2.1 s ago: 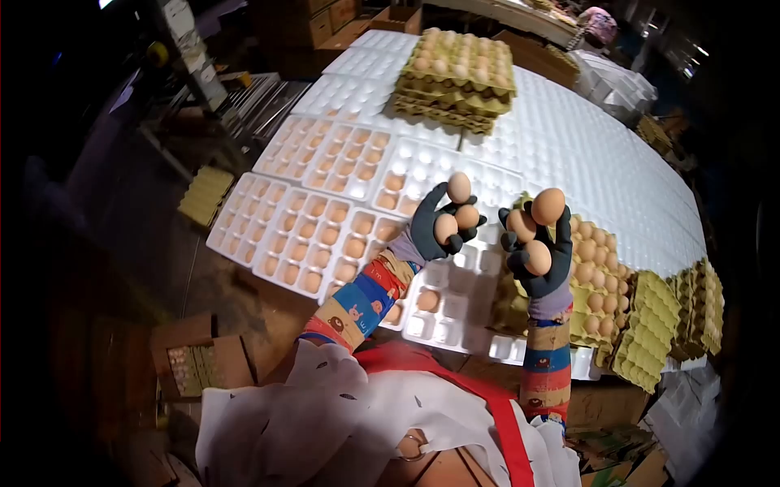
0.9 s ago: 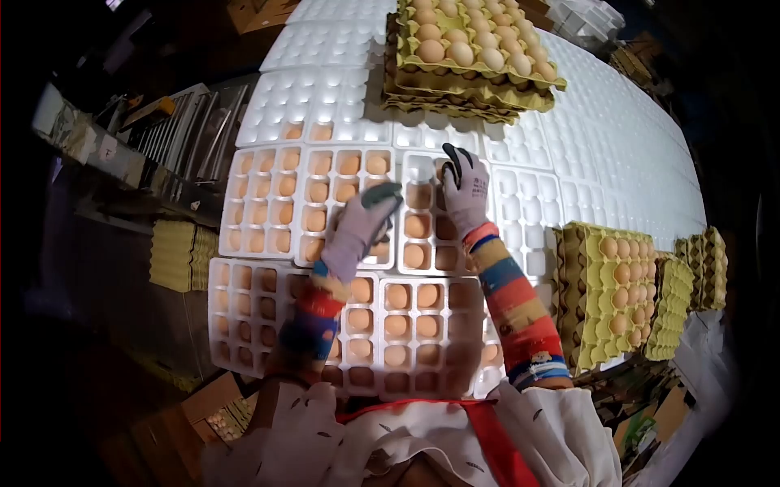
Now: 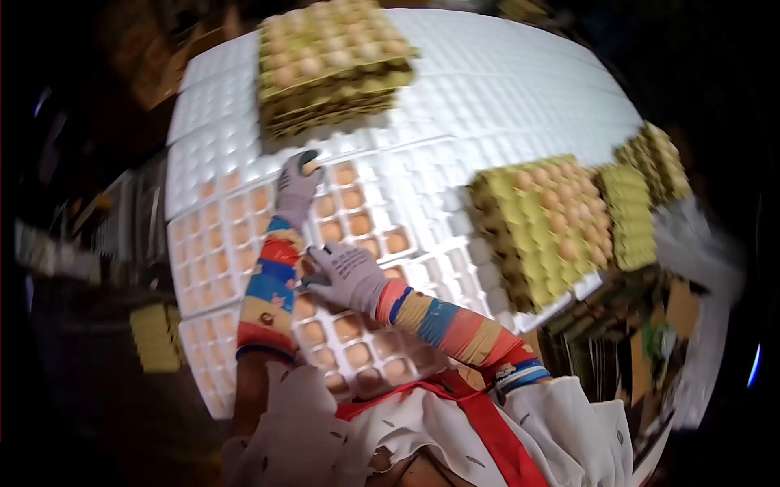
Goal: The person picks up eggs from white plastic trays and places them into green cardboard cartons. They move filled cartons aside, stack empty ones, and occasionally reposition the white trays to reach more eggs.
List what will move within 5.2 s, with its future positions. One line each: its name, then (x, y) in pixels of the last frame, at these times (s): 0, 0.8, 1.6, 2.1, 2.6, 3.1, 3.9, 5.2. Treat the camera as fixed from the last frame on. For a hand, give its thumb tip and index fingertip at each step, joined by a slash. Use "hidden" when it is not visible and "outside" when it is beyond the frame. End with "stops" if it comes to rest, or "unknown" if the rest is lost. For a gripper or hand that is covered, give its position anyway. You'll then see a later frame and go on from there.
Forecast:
handful of brown eggs: hidden (521, 153) (440, 169) (394, 181) (350, 141) hidden hidden hidden
handful of brown eggs: hidden (584, 217) (606, 183) (531, 186) (388, 139) (420, 92) hidden hidden
handful of brown eggs: hidden hidden hidden hidden hidden hidden (536, 142) (430, 159)
handful of brown eggs: hidden hidden hidden hidden hidden hidden (580, 211) (559, 135)
left hand: (319, 169)/(312, 154) (518, 144)/(516, 135) (574, 266)/(570, 239) (405, 177)/(384, 180) (359, 136)/(344, 125) (394, 195)/(392, 176) (541, 139)/(534, 127) (434, 145)/(427, 146)
right hand: (310, 286)/(319, 257) (586, 226)/(585, 205) (616, 161)/(597, 170) (537, 198)/(531, 170) (382, 138)/(386, 125) (416, 86)/(410, 87) (586, 203)/(590, 197) (567, 120)/(553, 123)

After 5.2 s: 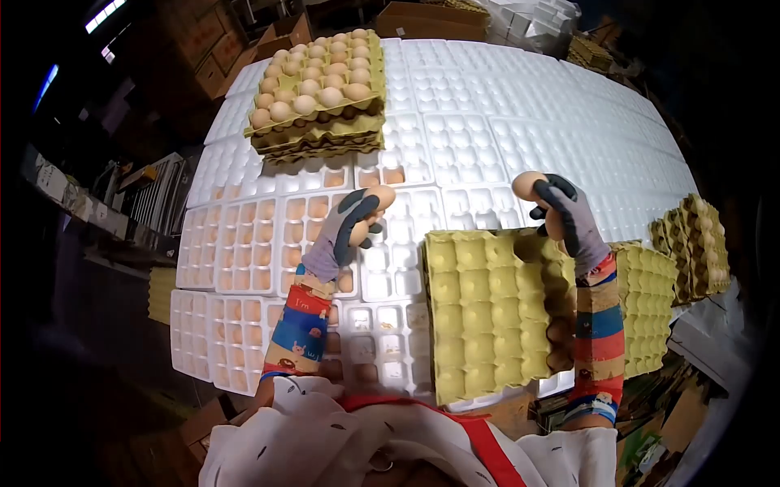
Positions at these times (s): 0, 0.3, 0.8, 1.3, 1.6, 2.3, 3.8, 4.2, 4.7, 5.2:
handful of brown eggs: (369, 212) (397, 169) (415, 149) (421, 138) (424, 131) hidden hidden hidden hidden hidden
handful of brown eggs: (540, 201) (452, 168) (438, 136) (444, 158) stops
handful of brown eggs: hidden hidden hidden hidden hidden (619, 285) (629, 344) (556, 196) (470, 121) (471, 130)
handful of brown eggs: hidden hidden hidden hidden hidden hidden (594, 321) (427, 162) (440, 139) (449, 121)
left hand: (369, 199)/(376, 196) (404, 182)/(394, 161) (420, 152)/(418, 139) (422, 125)/(413, 115) (430, 130)/(427, 121) (532, 276)/(544, 253) (594, 329)/(585, 302) (433, 169)/(421, 155) (438, 121)/(433, 109) (457, 124)/(459, 107)
right hand: (541, 183)/(531, 185) (445, 173)/(457, 162) (430, 125)/(432, 121) (449, 125)/(444, 116) (519, 184)/(512, 163) (635, 271)/(620, 270) (652, 330)/(632, 321) (564, 178)/(553, 184) (466, 119)/(472, 112) (474, 131)/(471, 119)

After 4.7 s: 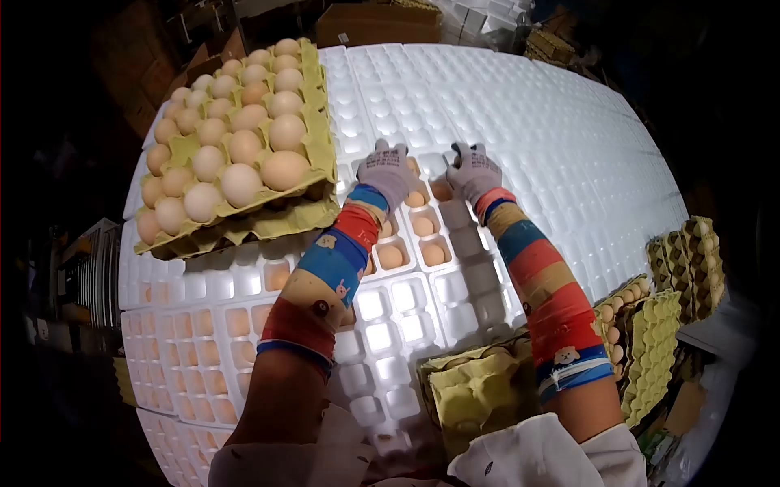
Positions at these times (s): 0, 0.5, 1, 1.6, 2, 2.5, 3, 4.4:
green cardboard egg tray: (500, 396) (500, 396) (500, 396) (606, 394) (672, 367) (654, 356) (658, 338) (193, 475)
empty green cardboard egg trays: (652, 356) (652, 356) (652, 356) (652, 356) (653, 356) (655, 356) (658, 356) (203, 484)
handful of brown eggs: (426, 214) (430, 173) hidden hidden hidden hidden hidden hidden
left hand: (412, 170)/(402, 151) (443, 177)/(442, 149) (459, 258)/(456, 232) (617, 480)/(622, 425) (682, 325)/(691, 308) (664, 310)/(652, 287) (645, 379)/(639, 337) outside
right hand: (449, 163)/(455, 149) (458, 176)/(452, 157) (635, 378)/(641, 358) (653, 419)/(651, 412) (652, 428)/(654, 424) (643, 404)/(639, 391) (652, 394)/(651, 383) outside

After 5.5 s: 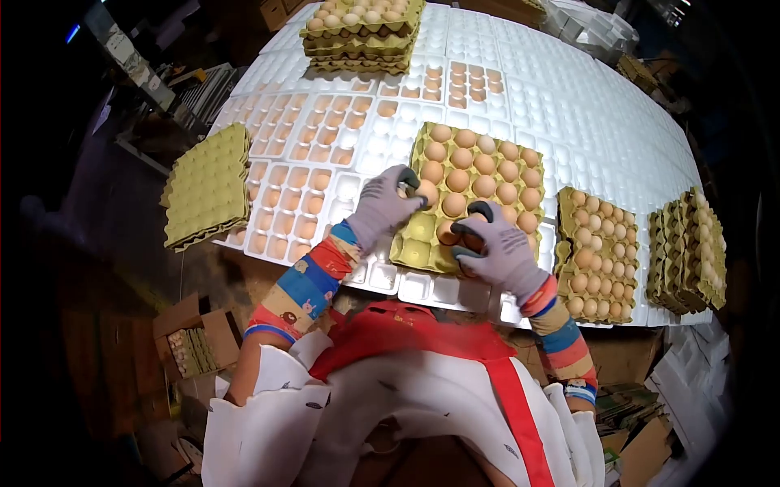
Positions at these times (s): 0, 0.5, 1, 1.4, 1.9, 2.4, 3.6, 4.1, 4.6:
handful of brown eggs: (470, 231) (505, 218) (495, 215) (374, 186) (359, 145) hidden hidden hidden hidden
handful of brown eggs: (424, 194) (417, 185) (429, 160) (309, 196) (335, 206) hidden hidden hidden hidden
handful of brown eggs: hidden hidden hidden hidden hidden hidden (439, 123) (470, 135) (339, 134)
handful of brown eggs: hidden hidden hidden hidden hidden hidden (475, 150) (523, 140) (421, 96)
left hand: (418, 198)/(413, 183) (422, 189)/(419, 166) (426, 172)/(421, 145) (309, 191)/(313, 193) (344, 210)/(339, 197) (354, 135)/(354, 126) (438, 124)/(440, 109) (467, 147)/(469, 125) (335, 122)/(344, 123)
right hand: (467, 253)/(461, 226) (513, 219)/(507, 192) (521, 198)/(485, 187) (379, 199)/(385, 178) (358, 146)/(357, 132) (410, 116)/(411, 101) (471, 165)/(472, 140) (531, 136)/(523, 122) (418, 103)/(428, 92)

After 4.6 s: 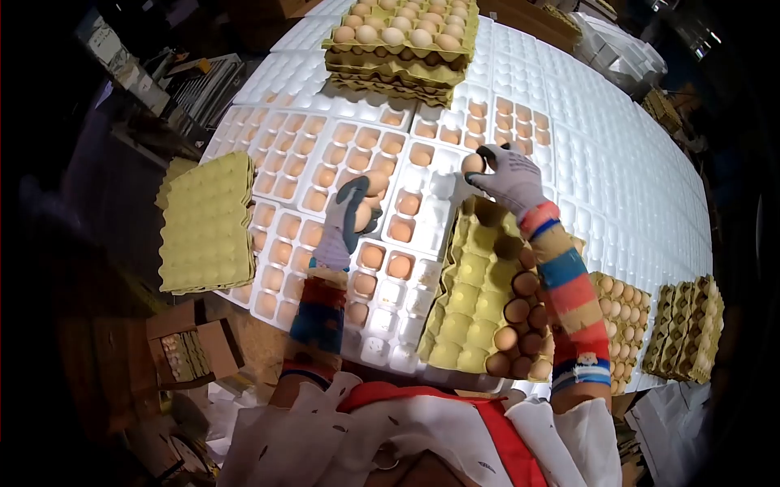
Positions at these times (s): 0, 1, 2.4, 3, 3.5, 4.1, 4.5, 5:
handful of brown eggs: (368, 198) (398, 212) hidden hidden hidden hidden hidden hidden
handful of brown eggs: (475, 164) (453, 121) hidden hidden hidden hidden hidden hidden
handful of brown eggs: hidden hidden (479, 349) (499, 331) (519, 316) (329, 375) (340, 358) (365, 375)
handful of brown eggs: hidden hidden (536, 348) (535, 351) (580, 359) (518, 366) (384, 298) (376, 330)
left hand: (365, 186)/(374, 180) (400, 211)/(400, 192) (493, 351)/(494, 330) (518, 348)/(521, 304) (528, 329)/(524, 297) (324, 373)/(328, 355) (355, 363)/(331, 342) (362, 379)/(367, 352)
right hand: (471, 176)/(483, 158) (454, 122)/(454, 114) (533, 359)/(534, 348) (535, 365)/(532, 351) (579, 367)/(571, 342) (513, 381)/(523, 351) (394, 303)/(379, 286) (386, 335)/(375, 320)

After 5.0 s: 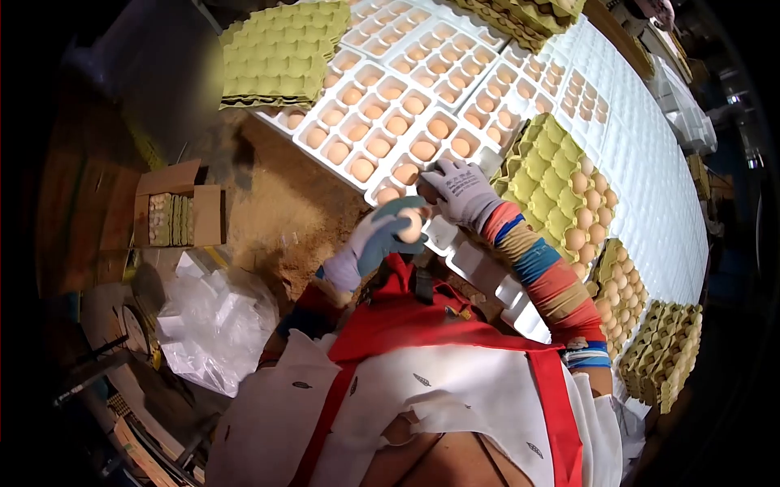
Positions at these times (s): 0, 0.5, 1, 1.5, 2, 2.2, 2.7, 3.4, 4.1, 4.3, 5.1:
handful of brown eggs: hidden hidden hidden (583, 197) (620, 227) (609, 241) (641, 222) (637, 215) (639, 221) (639, 221) hidden
handful of brown eggs: hidden hidden (604, 266) (596, 298) (592, 312) (600, 309) (667, 306) (654, 238) (654, 242) (654, 242) hidden
handful of brown eggs: hidden hidden hidden hidden hidden hidden hidden hidden hidden (623, 226) (634, 212)
handful of brown eggs: hidden hidden hidden hidden hidden hidden (581, 186) (581, 186) (581, 186) (581, 186) (592, 203)
left hand: (408, 223)/(418, 202) (441, 246)/(447, 227) (571, 256)/(592, 236) (589, 162)/(594, 175) (626, 228)/(633, 210) (598, 254)/(614, 229) (634, 193)/(644, 207) (640, 218)/(638, 200) (655, 224)/(663, 213) (593, 189)/(610, 168) (588, 209)/(602, 194)
right hand: (438, 195)/(430, 179) (498, 197)/(506, 173) (583, 260)/(592, 252) (576, 292)/(579, 277) (565, 320)/(582, 291) (583, 303)/(593, 290) (657, 292)/(655, 278) (637, 233)/(642, 217) (648, 222)/(651, 212) (626, 236)/(632, 215) (637, 203)/(635, 186)

